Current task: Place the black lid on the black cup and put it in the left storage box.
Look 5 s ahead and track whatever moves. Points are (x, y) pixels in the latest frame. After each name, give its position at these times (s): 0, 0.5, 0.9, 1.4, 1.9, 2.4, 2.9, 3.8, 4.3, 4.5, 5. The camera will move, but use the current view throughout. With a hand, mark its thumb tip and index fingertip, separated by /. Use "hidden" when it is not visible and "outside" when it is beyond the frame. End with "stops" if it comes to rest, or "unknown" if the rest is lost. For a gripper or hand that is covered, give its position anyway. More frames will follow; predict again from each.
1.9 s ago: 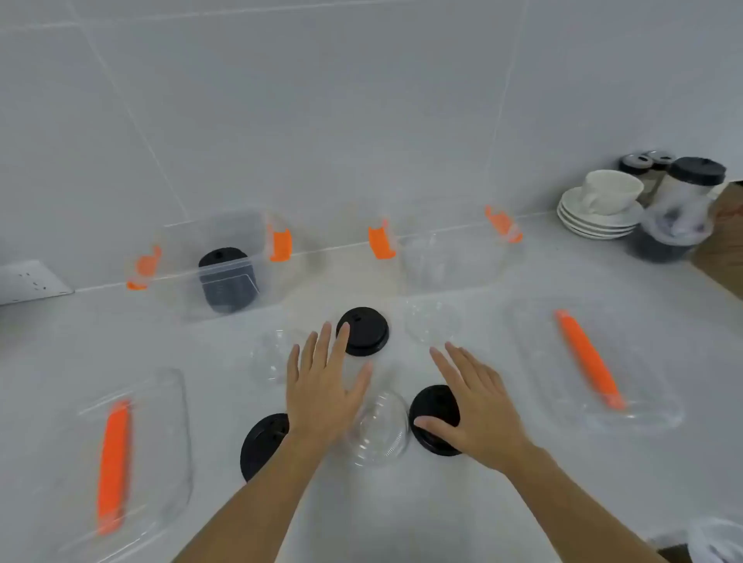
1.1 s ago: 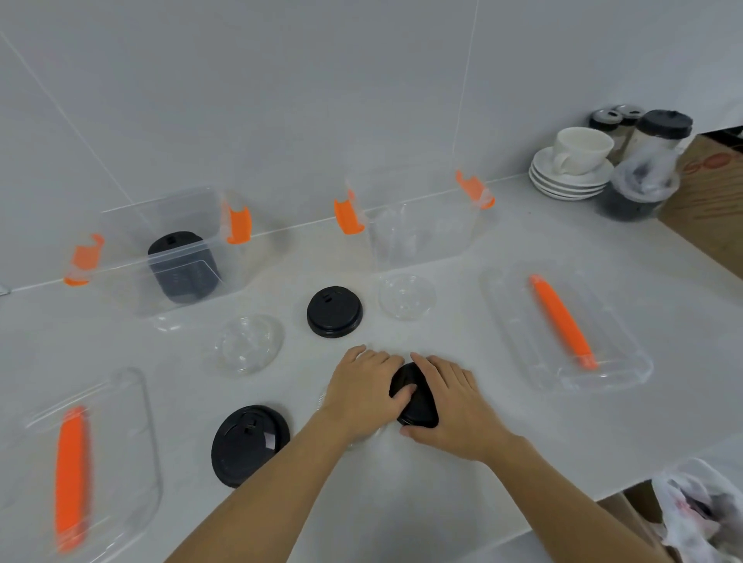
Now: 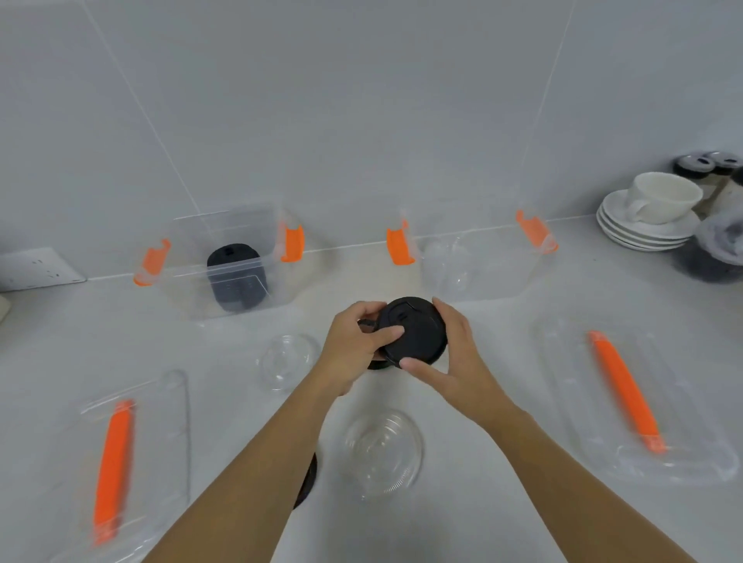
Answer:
black cup lid: (411, 332) (367, 321) (370, 333) (374, 337) (367, 328) (295, 343) (259, 431) (273, 461) (254, 442) (238, 409) (181, 258)
black cup lid: (375, 354) (375, 354) (375, 354) (373, 349) (366, 342) (292, 367) (251, 470) hidden hidden hidden hidden
black cup lid: (304, 478) (304, 478) (304, 478) (304, 478) (304, 478) (304, 478) (304, 478) (272, 501) hidden hidden hidden
left hand: (400, 328)/(391, 307) (356, 318)/(346, 309) (360, 327)/(351, 320) (362, 332)/(359, 333) (357, 323)/(350, 323) (279, 333)/(277, 342) (243, 425)/(239, 433) (266, 458)/(267, 463) (247, 428)/(248, 433) (221, 380)/(238, 389) (170, 243)/(185, 248)
right hand: (399, 359)/(428, 296) (383, 323)/(385, 301) (384, 330)/(384, 319) (380, 336)/(386, 322) (370, 325)/(377, 306) (302, 337)/(308, 314) (264, 414)/(269, 397) (271, 455)/(304, 452) (250, 434)/(268, 404) (238, 397)/(251, 371) (188, 244)/(206, 231)

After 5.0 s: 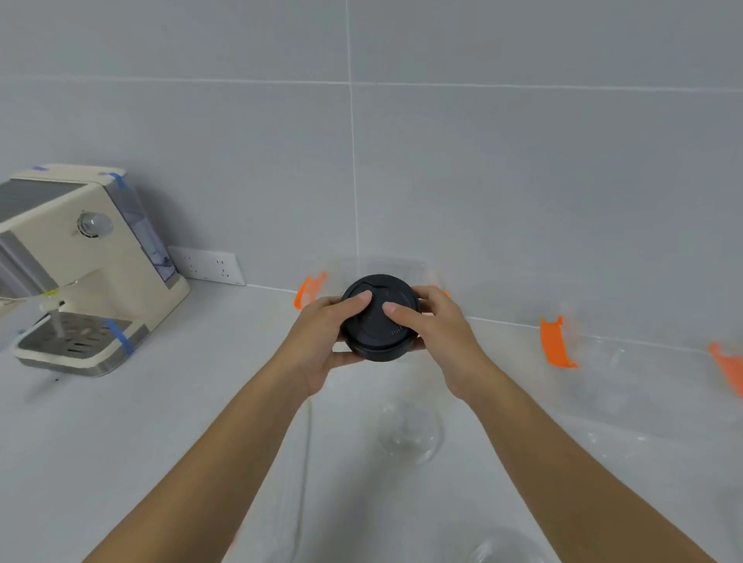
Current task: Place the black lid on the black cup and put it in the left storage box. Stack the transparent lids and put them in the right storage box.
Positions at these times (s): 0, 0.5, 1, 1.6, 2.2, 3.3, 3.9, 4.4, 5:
black cup lid: (380, 315) (378, 250) (378, 278) (375, 292) stops
transparent cup lid: (407, 431) (407, 431) (407, 431) (407, 431) (407, 431) (407, 431) (410, 430) (427, 418) (490, 435)
left hand: (371, 296)/(376, 302) (371, 241)/(373, 247) (374, 269)/(369, 276) (369, 285)/(366, 289) (369, 270)/(365, 277) (405, 416)/(378, 367) (408, 445)/(386, 412) (435, 441)/(418, 398) (483, 406)/(474, 400)
right hand: (385, 302)/(395, 289) (381, 242)/(390, 244) (380, 269)/(386, 276) (378, 286)/(385, 290) (381, 272)/(393, 268) (404, 458)/(431, 372) (404, 461)/(423, 392) (425, 452)/(438, 379) (510, 416)/(518, 404)

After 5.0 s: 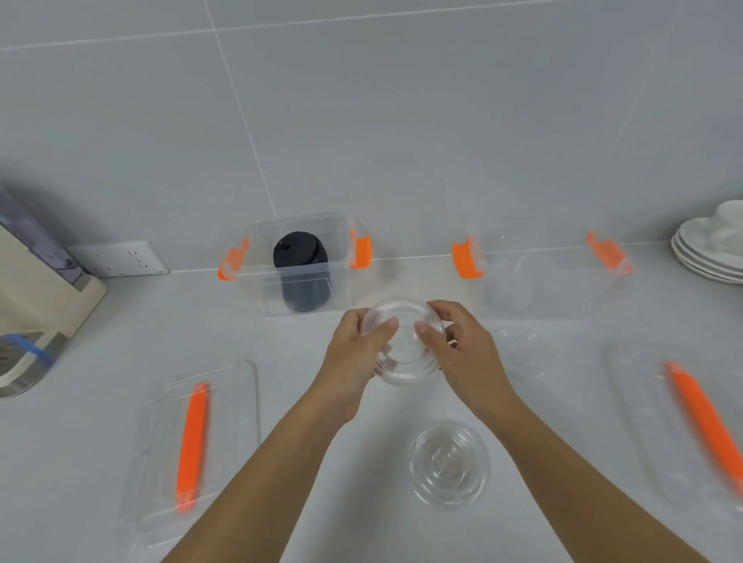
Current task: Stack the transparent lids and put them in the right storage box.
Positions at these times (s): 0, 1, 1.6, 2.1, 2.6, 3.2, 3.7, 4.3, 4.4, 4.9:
transparent cup lid: (403, 341) (443, 455) (444, 454) (444, 458) (445, 453) (495, 366) (526, 327) (520, 346) (522, 345) (531, 350)
transparent cup lid: (522, 352) (522, 352) (522, 352) (522, 352) (522, 352) (522, 352) (522, 352) (522, 352) (522, 352) (534, 361)
left hand: (396, 319)/(389, 318) (427, 439)/(428, 433) (428, 438)/(411, 424) (433, 467)/(436, 449) (442, 478)/(432, 439) (492, 379)/(469, 348) (527, 329)/(509, 313) (525, 346)/(506, 331) (527, 346)/(509, 331) (538, 355)/(526, 343)
right hand: (417, 321)/(421, 308) (455, 443)/(459, 427) (456, 438)/(470, 418) (443, 444)/(460, 432) (438, 443)/(458, 420) (494, 359)/(512, 341) (530, 312)/(538, 311) (525, 331)/(535, 331) (527, 331)/(535, 334) (534, 333)/(543, 328)

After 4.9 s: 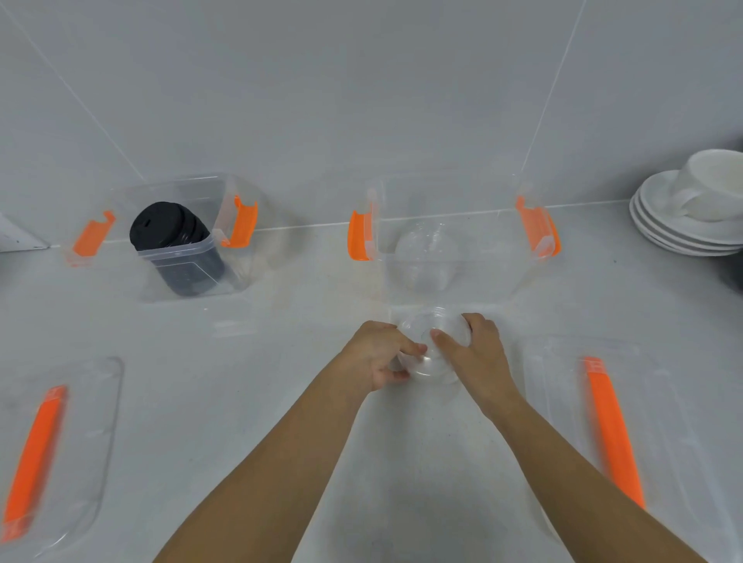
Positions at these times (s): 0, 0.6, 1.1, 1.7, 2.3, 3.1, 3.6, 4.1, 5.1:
transparent cup lid: (433, 342) (440, 335) (434, 296) (446, 176) (430, 221) (430, 236) (431, 230) (430, 232) (441, 237)
left hand: (429, 355)/(425, 337) (435, 340)/(432, 329) (426, 305)/(422, 294) (440, 178)/(433, 177) (429, 191)/(404, 204) (429, 208)/(407, 226) (419, 207)/(413, 222) (414, 201)/(421, 223) (436, 204)/(430, 227)
right hand: (432, 326)/(451, 315) (442, 315)/(452, 310) (440, 275)/(450, 264) (450, 149)/(457, 149) (428, 193)/(434, 200) (426, 216)/(442, 216) (436, 190)/(450, 217) (431, 206)/(443, 224) (439, 213)/(442, 225)

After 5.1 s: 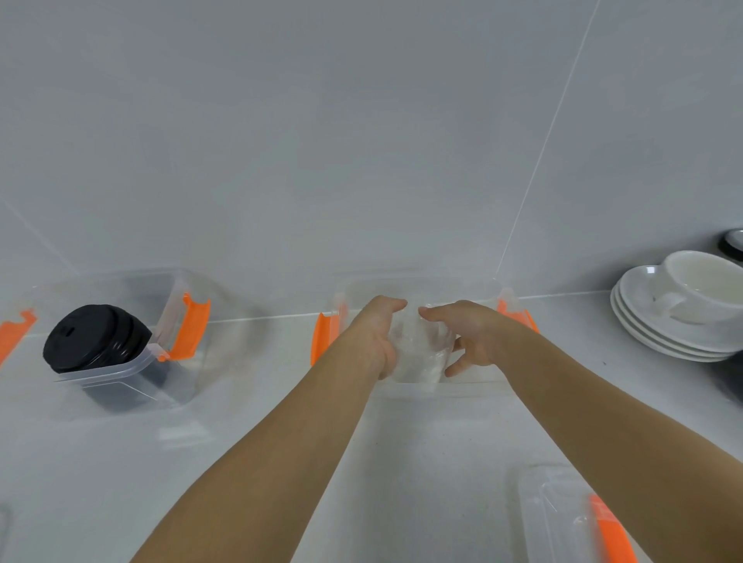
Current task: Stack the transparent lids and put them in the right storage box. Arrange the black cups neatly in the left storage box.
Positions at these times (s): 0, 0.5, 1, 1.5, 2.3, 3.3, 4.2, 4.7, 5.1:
black cup lid: (82, 337) (82, 337) (82, 337) (82, 337) (82, 337) (82, 337) (99, 335) (122, 331) (137, 320)
stack of black cup lids: (120, 373) (120, 373) (120, 373) (120, 373) (120, 373) (120, 373) (118, 369) (141, 365) (150, 353)
left hand: (413, 307)/(406, 328) (407, 319)/(394, 337) (412, 323)/(387, 331) (395, 342)/(375, 334) (356, 218)/(333, 210) outside (54, 302)/(65, 302) (85, 294)/(119, 330) (96, 299)/(123, 352)
right hand: (416, 315)/(420, 323) (418, 315)/(417, 325) (419, 303)/(423, 318) (430, 346)/(419, 336) (402, 216)/(432, 194) outside/(74, 234) (74, 310)/(152, 296) (79, 313)/(129, 326) (105, 302)/(146, 316)

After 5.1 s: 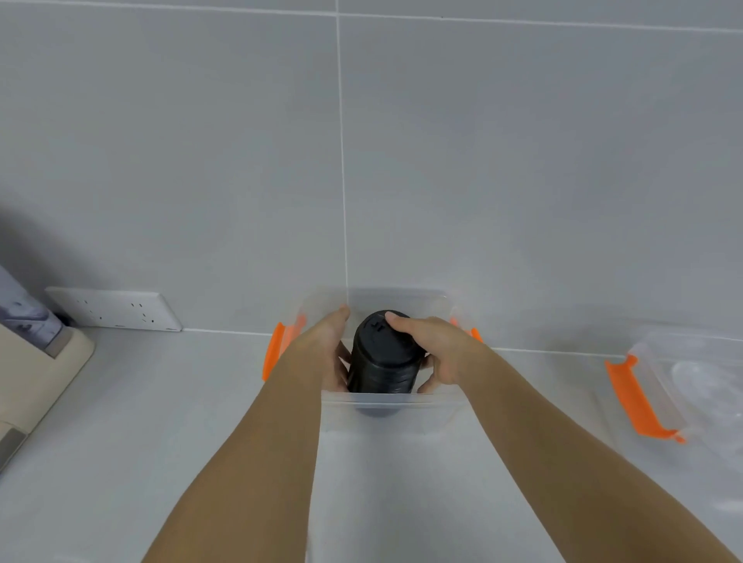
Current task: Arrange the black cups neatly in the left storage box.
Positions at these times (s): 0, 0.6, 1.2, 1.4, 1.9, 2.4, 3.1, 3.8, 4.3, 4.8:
black cup lid: (389, 338) (380, 342) (379, 339) (379, 340) (372, 339) (382, 338) (378, 340) (377, 338) (376, 347) (376, 347)
stack of black cup lids: (383, 370) (377, 374) (376, 371) (376, 371) (374, 370) (378, 371) (376, 372) (375, 372) (373, 383) (373, 383)
left hand: (353, 311)/(356, 365) (347, 310)/(359, 348) (351, 316)/(349, 355) (359, 314)/(371, 341) (352, 308)/(375, 342) (367, 324)/(377, 343) (364, 329)/(377, 338) (366, 315)/(357, 332) (298, 328)/(263, 261) outside/(130, 545)
right hand: (382, 318)/(392, 334) (391, 305)/(390, 341) (366, 329)/(380, 345) (377, 316)/(379, 340) (374, 329)/(382, 337) (389, 309)/(384, 339) (379, 334)/(377, 343) (381, 312)/(383, 320) (382, 311)/(428, 239) outside/(330, 497)

